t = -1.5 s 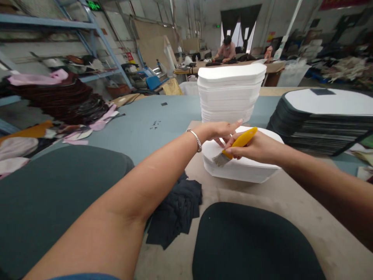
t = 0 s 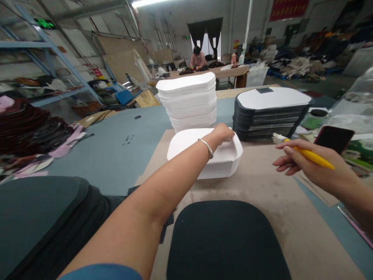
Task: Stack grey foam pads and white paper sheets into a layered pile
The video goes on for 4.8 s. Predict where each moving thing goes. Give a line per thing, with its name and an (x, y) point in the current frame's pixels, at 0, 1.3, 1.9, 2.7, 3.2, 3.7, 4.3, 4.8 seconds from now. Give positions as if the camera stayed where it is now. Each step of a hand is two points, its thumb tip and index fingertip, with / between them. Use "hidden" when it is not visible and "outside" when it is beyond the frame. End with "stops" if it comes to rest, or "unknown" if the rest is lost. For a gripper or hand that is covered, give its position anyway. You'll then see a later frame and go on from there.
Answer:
yellow-handled glue brush: (303, 152) (219, 148) (305, 170) (296, 243) (295, 243) (292, 241) (289, 238) (296, 239)
white oval paper sheet: hidden (115, 91) (205, 161) (229, 253) (230, 253) (232, 253) (225, 248) (233, 248)
right hand: (283, 147)/(277, 148) (207, 158)/(212, 154) (273, 177)/(287, 166) (277, 250)/(284, 246) (278, 253)/(284, 248) unknown

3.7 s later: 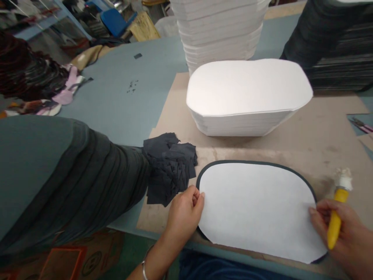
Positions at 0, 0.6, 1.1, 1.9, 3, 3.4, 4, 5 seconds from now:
yellow-handled glue brush: (332, 207) (332, 205) (340, 207) (273, 184) hidden hidden hidden (278, 169)
white oval paper sheet: (258, 208) (249, 203) (259, 205) (250, 205) (252, 210) stops
small dark fabric patch: hidden hidden hidden hidden hidden hidden (151, 207) (249, 179)
left hand: (200, 195)/(196, 204) (202, 195)/(195, 202) (202, 194)/(196, 198) (247, 206)/(245, 178) (197, 204)/(202, 196) (151, 202)/(154, 203) (151, 214)/(156, 215) (237, 176)/(238, 163)

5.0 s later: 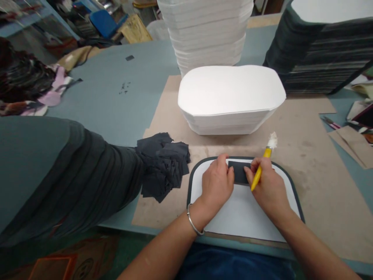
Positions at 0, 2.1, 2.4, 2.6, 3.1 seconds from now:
yellow-handled glue brush: (263, 163) hidden hidden (331, 200) (310, 185)
dark grey oval foam pad: (26, 163) (198, 181) (239, 208) (252, 210) (245, 198)
left hand: (229, 170)/(229, 159) (81, 215)/(137, 193) (155, 202)/(175, 195) (192, 199)/(196, 196) (194, 186)/(188, 197)

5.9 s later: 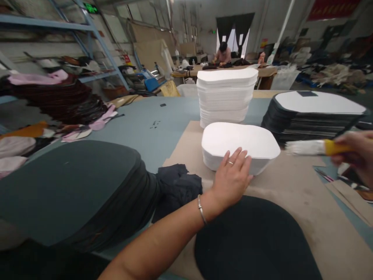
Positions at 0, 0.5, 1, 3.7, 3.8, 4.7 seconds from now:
yellow-handled glue brush: hidden (212, 125) (220, 101) outside (369, 148) (268, 136)
white oval paper sheet: (240, 140) (240, 140) (240, 140) (233, 137) (234, 137) (233, 134)
left hand: (251, 176)/(251, 160) (254, 173)/(248, 158) (255, 173)/(249, 157) (275, 142)/(272, 139) (269, 139)/(267, 136) (242, 111)/(238, 112)

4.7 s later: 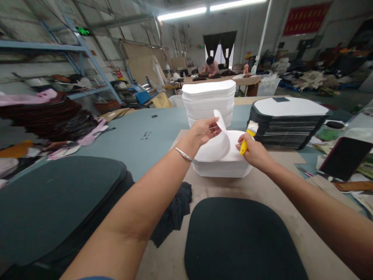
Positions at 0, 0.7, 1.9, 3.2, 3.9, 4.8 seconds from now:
yellow-handled glue brush: (247, 139) hidden (307, 242) (315, 248) (322, 245) (306, 240)
white oval paper sheet: (214, 140) (223, 91) (241, 243) (244, 244) (250, 242) (240, 241)
left hand: (221, 119)/(217, 120) (184, 54)/(188, 52) (194, 238)/(190, 248) (194, 240)/(190, 250) (195, 241)/(193, 249) (235, 234)/(232, 210)
right hand: (238, 147)/(239, 143) (224, 145)/(223, 146) (289, 249)/(295, 247) (295, 254)/(301, 250) (299, 251)/(308, 246) (294, 249)/(294, 247)

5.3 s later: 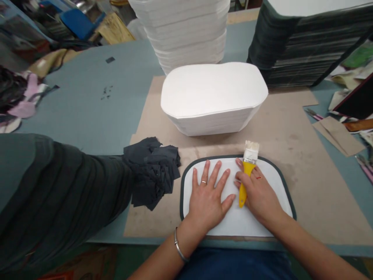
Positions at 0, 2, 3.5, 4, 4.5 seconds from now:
yellow-handled glue brush: (246, 174) hidden (251, 156) (291, 165) (207, 171)
dark grey oval foam pad: (15, 175) (15, 175) (15, 175) (15, 175) outside
small dark fabric patch: hidden (140, 199) (231, 167) (228, 172) hidden
left hand: (232, 195)/(230, 171) (134, 209)/(139, 205) (220, 170)/(220, 159) unknown

